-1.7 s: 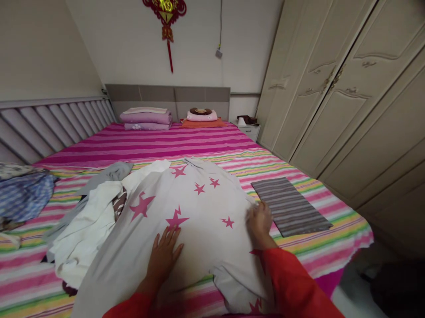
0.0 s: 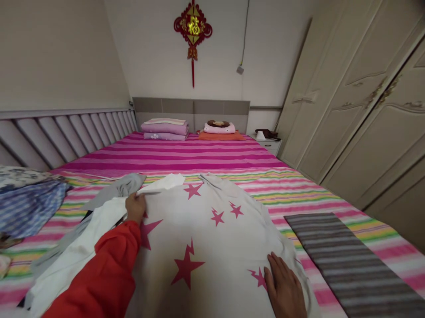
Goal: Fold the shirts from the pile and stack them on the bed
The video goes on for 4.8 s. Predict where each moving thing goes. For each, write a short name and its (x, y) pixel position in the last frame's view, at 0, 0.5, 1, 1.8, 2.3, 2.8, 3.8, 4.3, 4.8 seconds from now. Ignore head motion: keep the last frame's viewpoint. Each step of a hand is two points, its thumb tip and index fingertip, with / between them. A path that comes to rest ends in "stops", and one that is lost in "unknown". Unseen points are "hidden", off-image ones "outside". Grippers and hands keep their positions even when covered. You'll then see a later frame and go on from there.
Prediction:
light grey shirt with pink stars: (205, 249) (202, 254) (202, 251) (196, 247) (192, 245) (193, 248) (198, 248) (198, 255) (198, 255)
left hand: (143, 193)/(139, 193) (214, 259)/(215, 243) (163, 246)/(156, 235) (159, 247)/(155, 237) unknown
right hand: (264, 269)/(266, 255) (266, 267)/(265, 253) (246, 258)/(247, 242) (212, 222)/(208, 212) (233, 188)/(233, 185) (227, 183)/(232, 179) (257, 239)/(257, 226) (285, 279)/(282, 261) (288, 281)/(285, 263)

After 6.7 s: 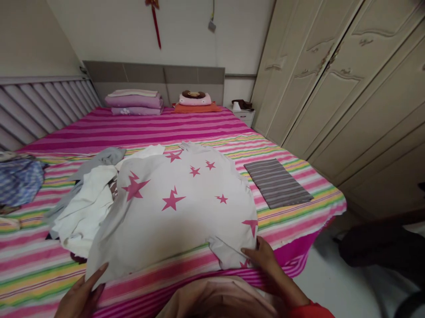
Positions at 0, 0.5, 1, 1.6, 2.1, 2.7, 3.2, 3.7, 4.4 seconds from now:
light grey shirt with pink stars: hidden (183, 201) (178, 191) (177, 191) (177, 189) (177, 190) (175, 190) (174, 193) (171, 191)

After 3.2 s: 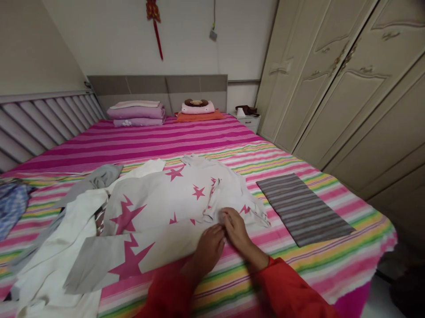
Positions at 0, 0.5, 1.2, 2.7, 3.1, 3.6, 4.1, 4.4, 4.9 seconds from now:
light grey shirt with pink stars: (176, 214) (175, 217) (172, 214) (177, 215) (177, 214) (184, 208) stops
white garment: (63, 243) (63, 243) (63, 243) (63, 243) (63, 243) (63, 243) (63, 243) (63, 243) (64, 253)
left hand: (222, 237)/(228, 231) (209, 213)/(206, 205) (212, 186)/(209, 186) (205, 226)/(205, 212) (187, 238)/(189, 223) (129, 252)/(132, 236) (98, 271)/(90, 277) (104, 277)/(102, 266) (88, 297)/(98, 275)
right hand: (226, 212)/(221, 211) (234, 219)/(233, 212) (235, 218)/(233, 212) (216, 226)/(214, 213) (229, 224)/(226, 212) (240, 218)/(238, 207) stops

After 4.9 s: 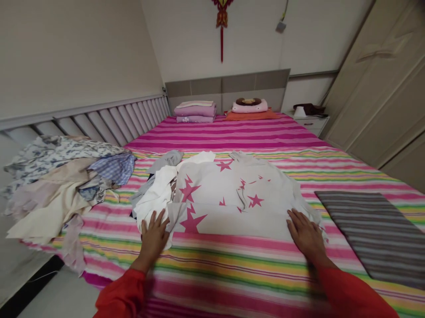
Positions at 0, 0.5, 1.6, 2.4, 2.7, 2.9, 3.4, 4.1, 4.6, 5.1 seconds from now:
white garment: (155, 200) (150, 195) (145, 196) stops
left hand: (165, 232)/(170, 221) (155, 214)/(164, 200) (173, 227)/(177, 228) (176, 209)/(174, 204) (174, 214)/(173, 217) (170, 209)/(169, 213) (170, 209)/(169, 207) (226, 223)/(231, 214) (229, 225)/(233, 219) (225, 222)/(230, 217)
right hand: (290, 221)/(287, 211) (290, 221)/(288, 211) (290, 220)/(288, 211) (290, 220)/(287, 211) (290, 220)/(288, 211) (290, 220)/(287, 211) (291, 220)/(287, 210) (280, 203)/(278, 201) (266, 180)/(270, 181) (270, 191)/(273, 186)

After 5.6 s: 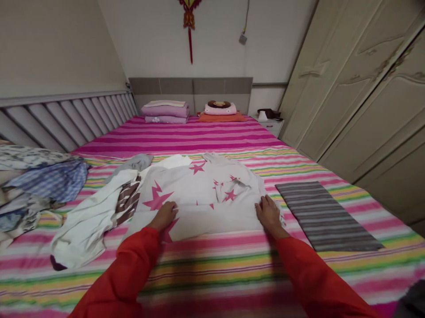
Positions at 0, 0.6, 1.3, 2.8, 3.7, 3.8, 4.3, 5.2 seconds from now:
left hand: (175, 210)/(176, 211) (202, 231)/(212, 220) (200, 230)/(207, 219) (206, 234)/(209, 221) (204, 232)/(210, 223) (204, 232)/(210, 223) (206, 235)/(211, 224) (187, 224)/(185, 213)
right hand: (258, 204)/(260, 197) (222, 238)/(213, 227) (282, 216)/(280, 219) (252, 203)/(251, 195) (280, 216)/(282, 222) (280, 216)/(281, 221) (220, 226)/(219, 214) (251, 213)/(254, 204)

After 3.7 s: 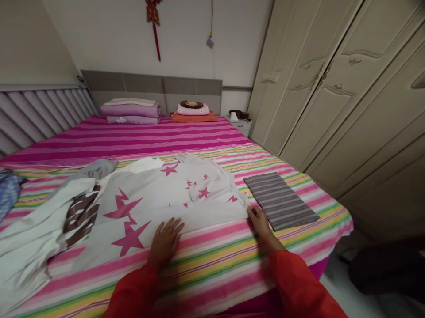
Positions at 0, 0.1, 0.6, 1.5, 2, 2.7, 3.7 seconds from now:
left hand: (178, 234)/(184, 224) (178, 234)/(184, 224) (181, 237)/(185, 225) (160, 230)/(158, 219) (108, 233)/(109, 222) (116, 234)/(118, 224) (93, 279)/(118, 250)
right hand: (247, 206)/(249, 212) (247, 206)/(248, 211) (194, 225)/(194, 213) (223, 208)/(227, 199) (223, 208)/(226, 199) (225, 207)/(226, 199) (248, 230)/(234, 219)

